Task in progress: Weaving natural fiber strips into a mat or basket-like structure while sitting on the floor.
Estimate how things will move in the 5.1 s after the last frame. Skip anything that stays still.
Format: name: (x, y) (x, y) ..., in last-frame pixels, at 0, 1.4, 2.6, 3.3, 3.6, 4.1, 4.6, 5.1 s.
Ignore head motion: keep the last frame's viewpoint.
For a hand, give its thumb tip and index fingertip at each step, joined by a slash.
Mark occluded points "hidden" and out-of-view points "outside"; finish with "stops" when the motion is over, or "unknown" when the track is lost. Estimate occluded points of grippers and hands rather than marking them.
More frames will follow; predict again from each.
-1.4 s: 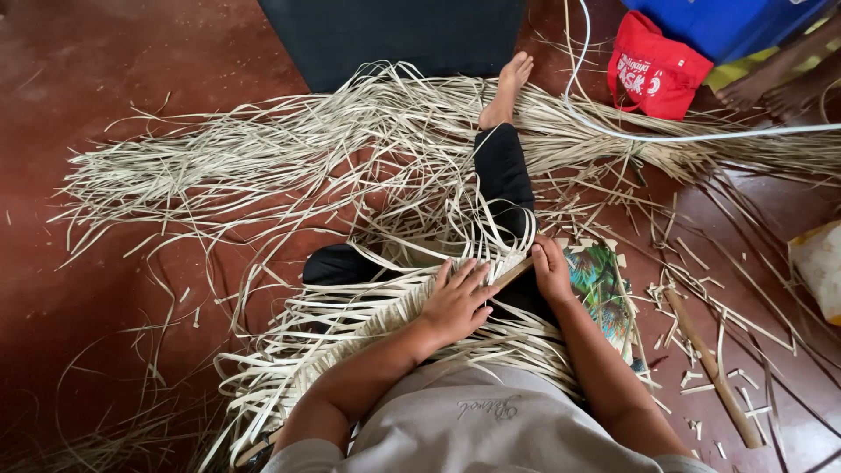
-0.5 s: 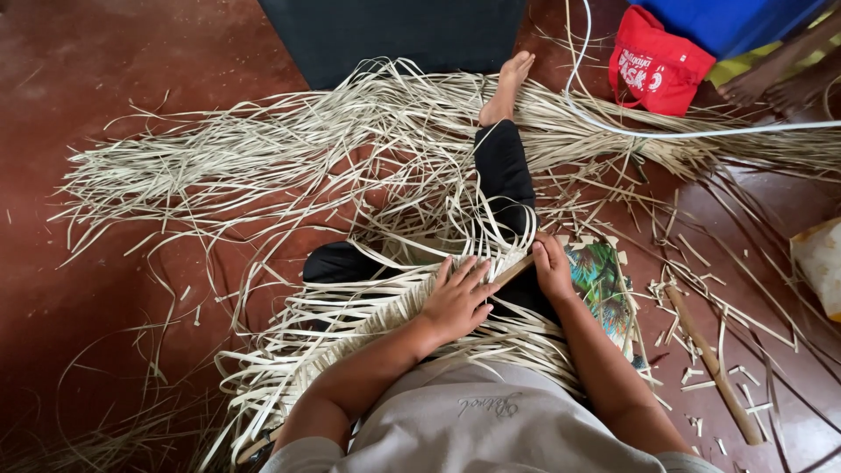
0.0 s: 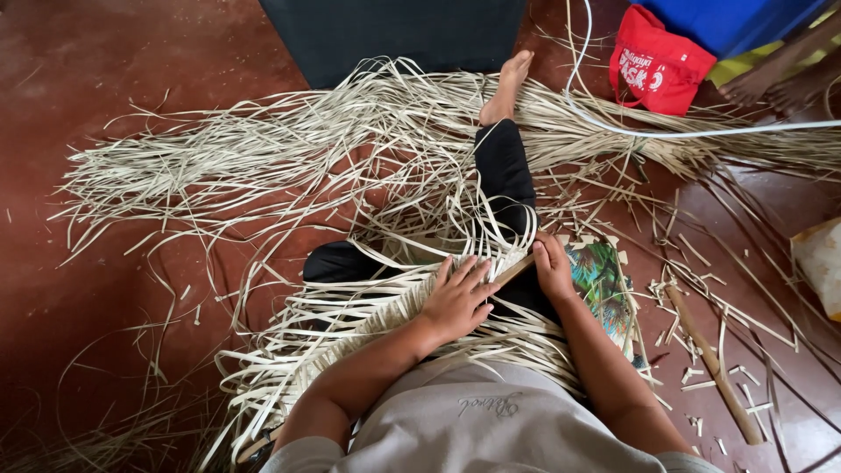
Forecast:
woven fiber piece on wooden slat: (394, 314) (394, 314) (395, 312) (394, 321) (430, 332) (430, 332) (426, 332) (432, 327)
left hand: (491, 306)/(496, 286) (492, 306)/(497, 287) (491, 306)/(496, 286) (488, 304)/(491, 278) (471, 274)/(460, 261) (481, 296)/(462, 288) (474, 285)/(460, 286) (467, 270)/(461, 276)
right hand: (536, 244)/(530, 234) (536, 245)/(531, 235) (536, 243)/(531, 234) (531, 253)/(547, 230) (530, 269)/(547, 255) (507, 283)/(507, 281) (501, 288)/(505, 281) (472, 284)/(473, 285)

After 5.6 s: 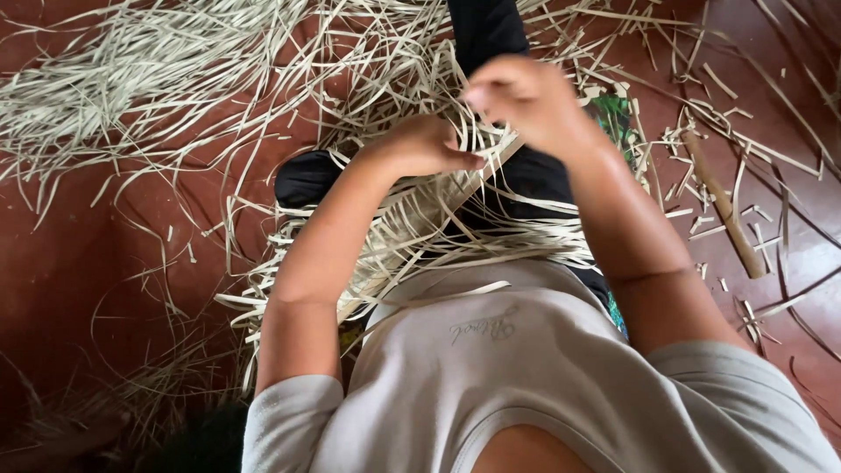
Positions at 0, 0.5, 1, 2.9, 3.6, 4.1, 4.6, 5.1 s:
woven fiber piece on wooden slat: (406, 227) (406, 217) (405, 229) (414, 201) stops
single pale fiber strip: hidden hidden hidden hidden hidden hidden (370, 36) (396, 19)
left hand: (484, 164)/(436, 172) (437, 149)/(430, 154) (470, 202)/(487, 191) (452, 137)/(455, 140) (465, 165)/(470, 161) (418, 81)/(415, 49) (351, 28)/(365, 12) (256, 36)/(300, 55)
right hand: (476, 101)/(469, 90) (541, 136)/(538, 125) (479, 5)/(472, 5) outside (520, 15)/(525, 16) (400, 63)/(412, 53) (394, 58)/(394, 56) (508, 30)/(502, 35)

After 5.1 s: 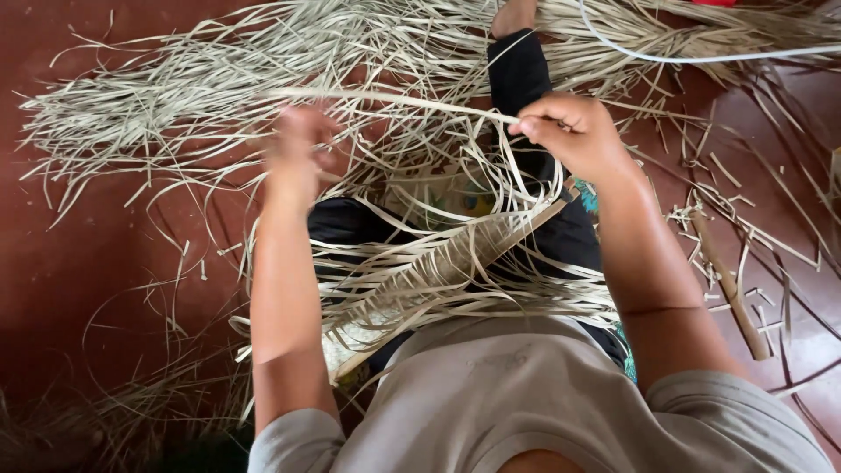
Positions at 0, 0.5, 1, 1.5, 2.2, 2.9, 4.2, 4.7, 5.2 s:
flat wooden stick: (728, 284) (728, 284) (728, 284) (728, 284) (728, 284) (728, 284) (728, 284) (708, 275) (622, 255)
single pale fiber strip: (427, 105) (446, 142) (439, 151) (459, 138) (411, 115) (449, 138) (434, 165) (486, 152) (456, 103)
left hand: (304, 105)/(339, 123) (407, 153)/(406, 149) (412, 162)/(411, 156) (243, 169)/(248, 168) (402, 119)/(423, 102) (412, 174)/(401, 179) (425, 173)/(429, 166) (475, 170)/(478, 157) (442, 128)/(444, 114)
right hand: (523, 126)/(517, 129) (500, 135)/(490, 136) (472, 147)/(466, 149) (543, 133)/(542, 125) (416, 128)/(412, 119) (501, 99)/(495, 96) (718, 255)/(709, 257) (706, 266)/(727, 278) (627, 282)/(617, 256)

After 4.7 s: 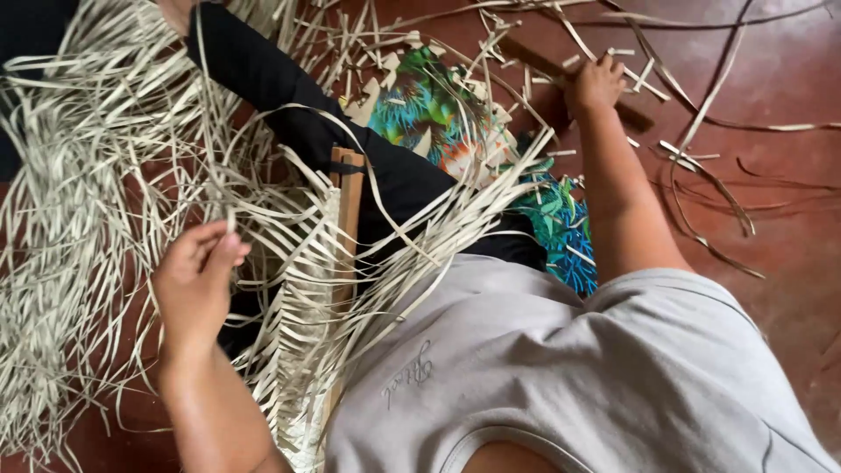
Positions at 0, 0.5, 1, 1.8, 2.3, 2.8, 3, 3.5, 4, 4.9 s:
flat wooden stick: (573, 81) (307, 309) (188, 282) (167, 266) (155, 261) (175, 287) (190, 304) (183, 330) (188, 343) (155, 276)
single pale fiber strip: (230, 217) (121, 231) (191, 280) (177, 252) (197, 226) (219, 251) (233, 257) (197, 222) (116, 199) (150, 276)
left hand: (234, 244)/(228, 227) (136, 265)/(126, 248) (195, 305)/(198, 308) (200, 284)/(184, 273) (179, 290)/(162, 265) (145, 255)/(152, 263) (124, 226)/(140, 238) (115, 229)/(108, 223) outside (172, 251)/(162, 243)
right hand: (563, 78)/(589, 73) (471, 200)/(446, 184) (162, 325)/(230, 329) (166, 236)/(209, 265) (190, 249)/(195, 245) (181, 295)/(198, 297) (202, 316)/(212, 312) (268, 235)/(287, 262) (292, 266)/(291, 259) (179, 272)/(180, 268)

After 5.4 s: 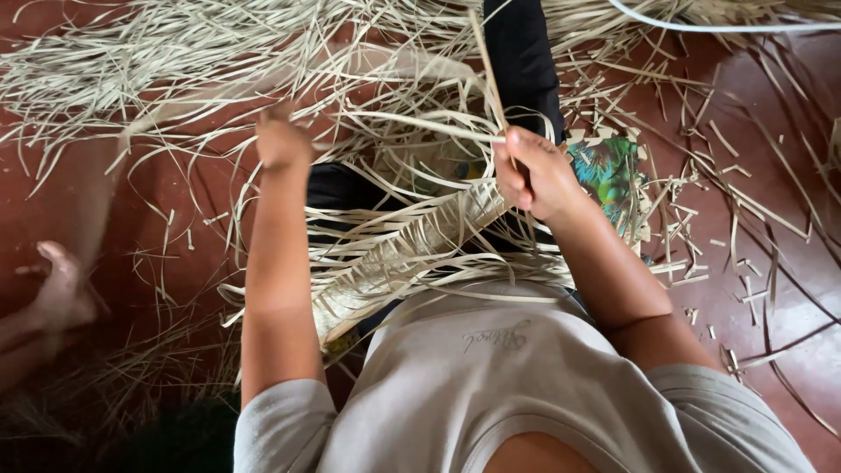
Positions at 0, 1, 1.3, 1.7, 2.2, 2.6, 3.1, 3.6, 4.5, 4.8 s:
flat wooden stick: (503, 129) (476, 129) (476, 153) (521, 179) (490, 151) (514, 165) (603, 190) (628, 196) (645, 204) (645, 204)
single pale fiber strip: (420, 124) (459, 131) (438, 113) (419, 163) (474, 162) (456, 156) (252, 186) (308, 82) (533, 197) (534, 142)
left hand: (291, 130)/(294, 107) (461, 115)/(453, 122) (428, 97)/(418, 102) (336, 109)/(332, 115) (485, 161)/(471, 160) (417, 136)/(412, 137) (288, 131)/(272, 133) (326, 93)/(326, 88) (231, 120)/(231, 123) (347, 132)/(344, 133)
right hand: (515, 132)/(505, 155) (474, 141)/(471, 146) (476, 166)/(484, 175) (522, 200)/(519, 203) (494, 163)/(489, 168) (516, 175)/(512, 183) (592, 188)/(611, 204) (628, 204)/(626, 204) (751, 249)/(759, 271) (590, 185)/(592, 174)

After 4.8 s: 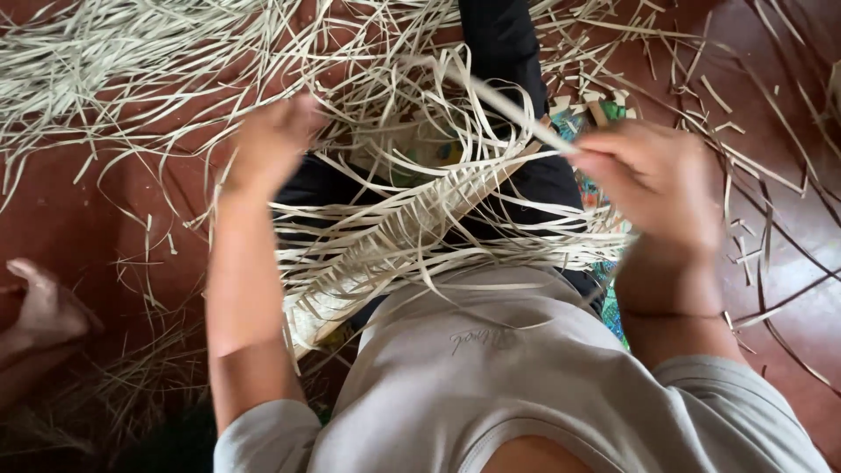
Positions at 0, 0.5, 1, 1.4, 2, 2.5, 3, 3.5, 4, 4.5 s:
single pale fiber strip: (515, 114) (441, 95) (546, 90) (510, 119) (509, 126) (478, 133) (447, 149) (407, 147) (432, 173) (503, 166)
left hand: (313, 118)/(311, 119) (344, 58)/(361, 46) (326, 115)/(372, 140) (483, 141)/(488, 125) (448, 139)/(441, 148) (366, 143)/(364, 147) (319, 148)/(319, 141) (257, 137)/(255, 133) (310, 179)/(310, 154) (490, 170)/(486, 158)
right hand: (579, 158)/(580, 146) (554, 145)/(543, 149) (595, 111)/(589, 104) (534, 134)/(534, 128) (567, 120)/(569, 107) (597, 129)/(593, 127) (578, 144)/(572, 171) (546, 172)/(542, 155) (529, 164)/(528, 158) (521, 164)/(522, 163)

